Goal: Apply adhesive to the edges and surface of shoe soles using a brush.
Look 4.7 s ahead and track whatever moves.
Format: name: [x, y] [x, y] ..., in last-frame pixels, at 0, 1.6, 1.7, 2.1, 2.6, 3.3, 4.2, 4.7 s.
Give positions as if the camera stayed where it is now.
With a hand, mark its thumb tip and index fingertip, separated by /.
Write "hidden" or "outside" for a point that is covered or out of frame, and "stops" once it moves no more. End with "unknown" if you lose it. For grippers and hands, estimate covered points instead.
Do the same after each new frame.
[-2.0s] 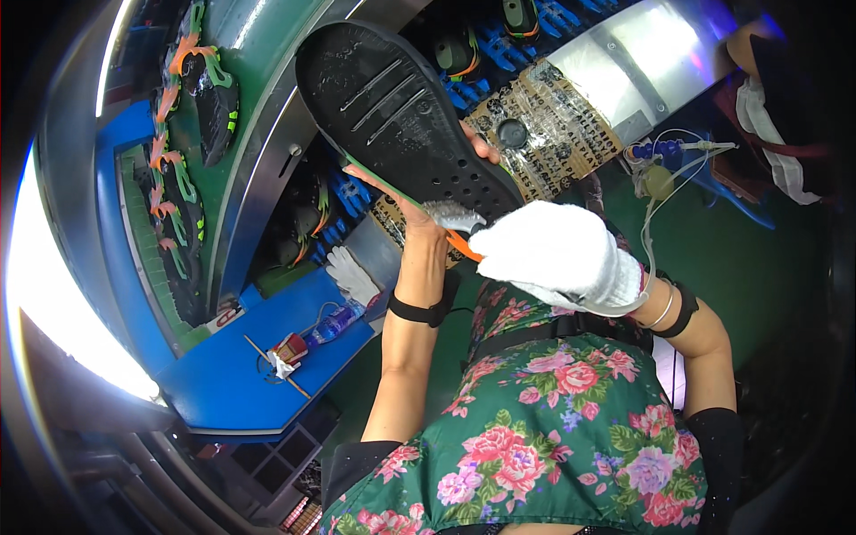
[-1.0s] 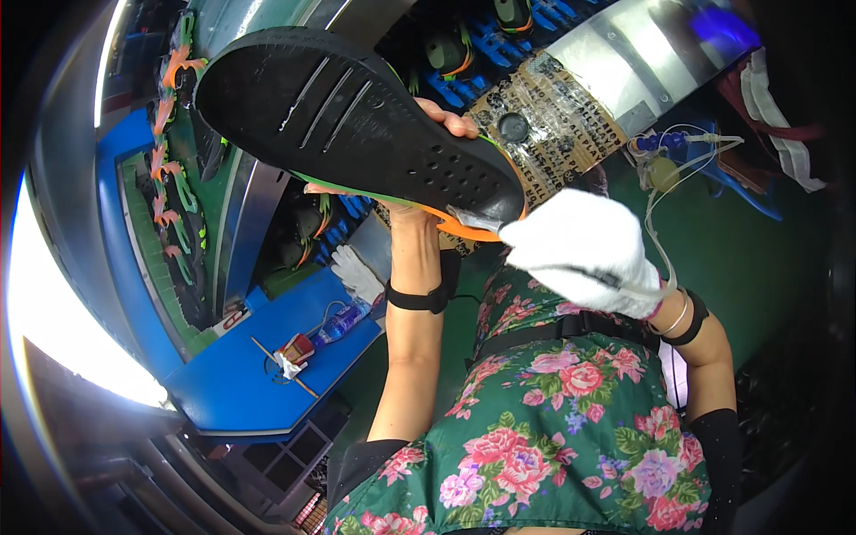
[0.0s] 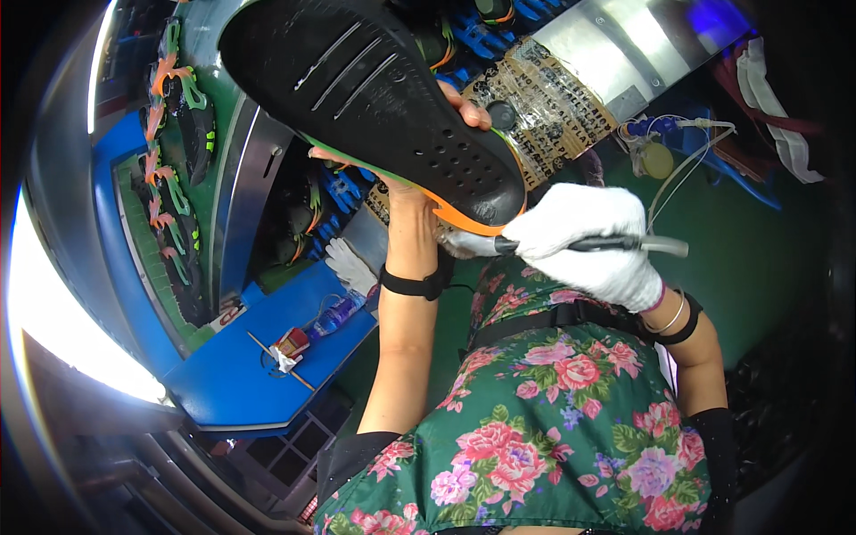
black shoe sole with orange and green trim: [381, 110] [473, 140] [468, 144] [490, 136] [489, 145] [423, 110] [396, 110] [443, 105]
glue brush with feed tube: [528, 246] [559, 190] [558, 191] [526, 104] [491, 102] [472, 148] [520, 195] [522, 263]
left hand: [308, 166]/[436, 92] [402, 167]/[464, 136] [398, 174]/[458, 140] [426, 170]/[514, 123] [442, 182]/[506, 142] [390, 148]/[468, 91] [352, 144]/[429, 59] [360, 137]/[478, 67]
right hand: [533, 253]/[523, 241] [539, 211]/[523, 194] [540, 212]/[524, 191] [551, 162]/[509, 123] [518, 168]/[471, 134] [497, 191]/[462, 173] [520, 223]/[513, 218] [530, 278]/[503, 268]

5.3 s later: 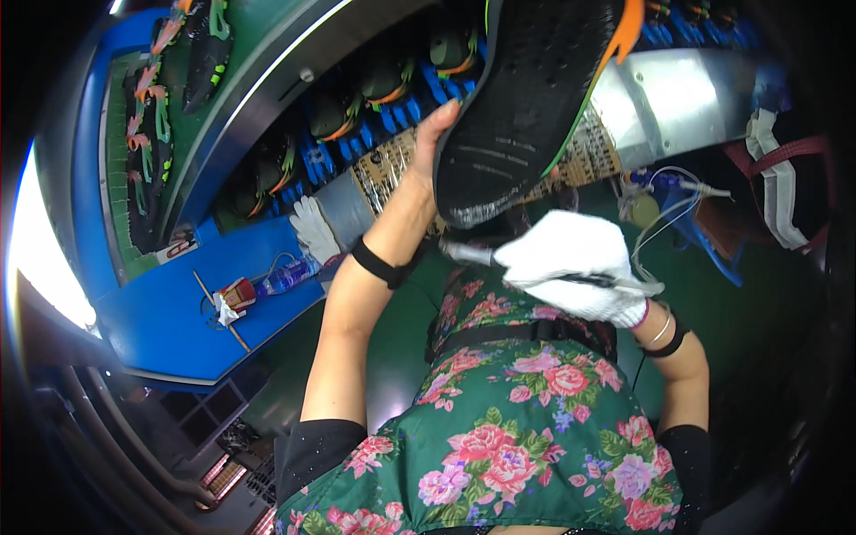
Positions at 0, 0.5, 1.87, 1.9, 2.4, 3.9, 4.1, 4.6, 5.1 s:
black shoe sole with orange and green trim: [528, 100] [514, 125] hidden hidden hidden hidden hidden hidden hidden
black shoe sole with orange and green trim: outside outside outside outside outside [491, 179] [489, 175] [467, 168] [466, 151]
glue brush with feed tube: [524, 263] [575, 156] [572, 189] [574, 187] [616, 162] [495, 155] [502, 134] [493, 198] [500, 193]
left hand: [441, 94]/[516, 94] [454, 137]/[522, 136] [251, 33]/outside [264, 1]/outside [285, 29]/[249, 24] [422, 169]/[511, 145] [412, 173]/[496, 139] [402, 171]/[481, 137] [384, 155]/[490, 128]
right hand: [527, 271]/[520, 262] [563, 166]/[551, 151] [557, 194]/[551, 177] [561, 194]/[556, 177] [618, 166]/[616, 149] [510, 186]/[488, 162] [504, 189]/[476, 155] [503, 229]/[477, 202] [501, 231]/[479, 215]

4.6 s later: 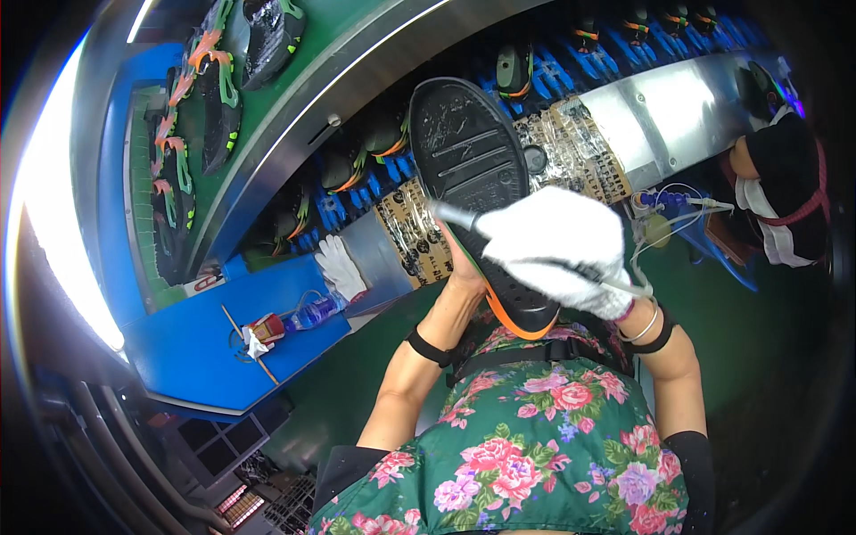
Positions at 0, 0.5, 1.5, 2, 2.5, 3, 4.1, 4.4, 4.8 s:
black shoe sole with orange and green trim: [481, 207] [479, 191] [437, 161] [420, 160] [418, 149] [444, 146] [551, 165] [563, 181] [565, 184]
glue brush with feed tube: [506, 233] [511, 228] [520, 261] [533, 256] [540, 263] [558, 252] [551, 283] [542, 289] [551, 278]
left hand: [422, 212]/[492, 178] [405, 197]/[500, 169] [364, 190]/[480, 144] [353, 190]/[470, 141] [388, 166]/[475, 136] [358, 178]/[482, 120] [471, 114]/[575, 133] [510, 119]/[565, 145] [521, 125]/[570, 149]
right hand: [516, 260]/[492, 237] [515, 262]/[495, 249] [517, 295]/[500, 277] [535, 283]/[526, 269] [543, 286]/[533, 271] [559, 266]/[557, 260] [555, 303]/[541, 292] [550, 313]/[536, 306] [551, 299]/[538, 291]

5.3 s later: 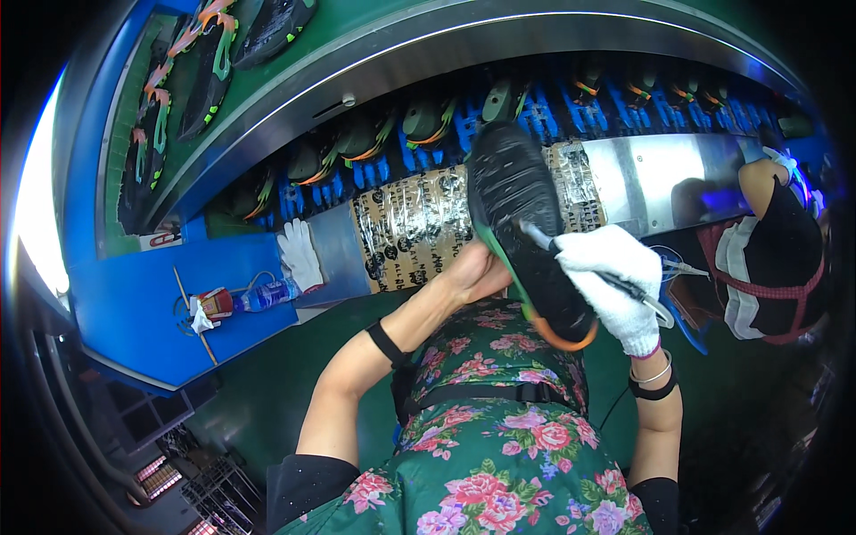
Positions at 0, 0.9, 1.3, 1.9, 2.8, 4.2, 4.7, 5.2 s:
black shoe sole with orange and green trim: [528, 234] [502, 221] [510, 217] [492, 198] [454, 157] [526, 179] [526, 179] [520, 204]
glue brush with feed tube: [575, 258] [555, 215] [526, 223] [531, 232] [533, 266] [526, 307] [541, 312] [571, 256]
left hand: [510, 222]/[543, 226] [453, 226]/[521, 212] [461, 241]/[527, 236] [446, 205]/[528, 201] [413, 171]/[527, 148] [444, 152]/[534, 171] [472, 156]/[537, 171] [464, 196]/[529, 201]
right hand: [572, 269]/[569, 257] [553, 264]/[534, 231] [529, 266]/[512, 237] [522, 276]/[509, 249] [523, 305]/[518, 289] [525, 342]/[514, 333] [536, 320]/[534, 311] [561, 275]/[550, 260]

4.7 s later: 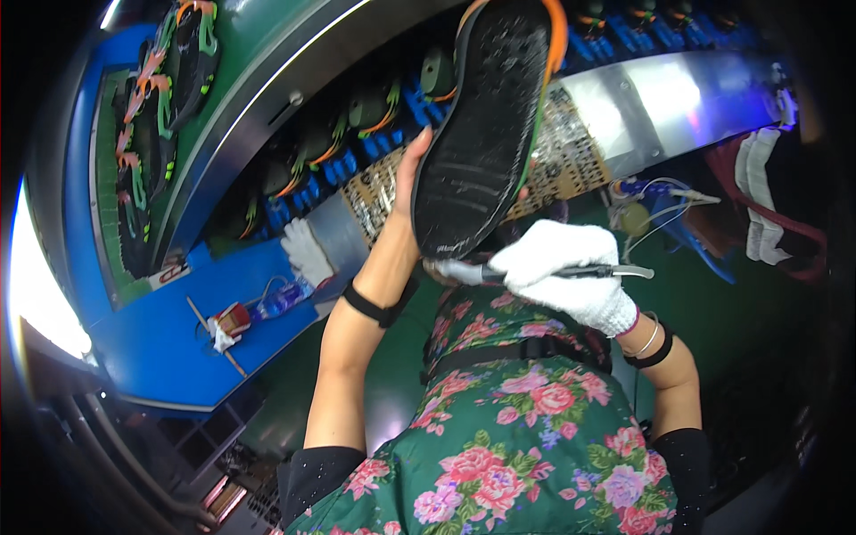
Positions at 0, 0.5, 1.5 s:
black shoe sole with orange and green trim: [484, 131] [488, 158] [442, 110]
glue brush with feed tube: [519, 273] [541, 205] [598, 236]
left hand: [417, 123]/[498, 120] [427, 164]/[497, 153] [377, 178]/[420, 114]
right hand: [515, 282]/[509, 273] [535, 228]/[516, 215] [603, 241]/[602, 230]

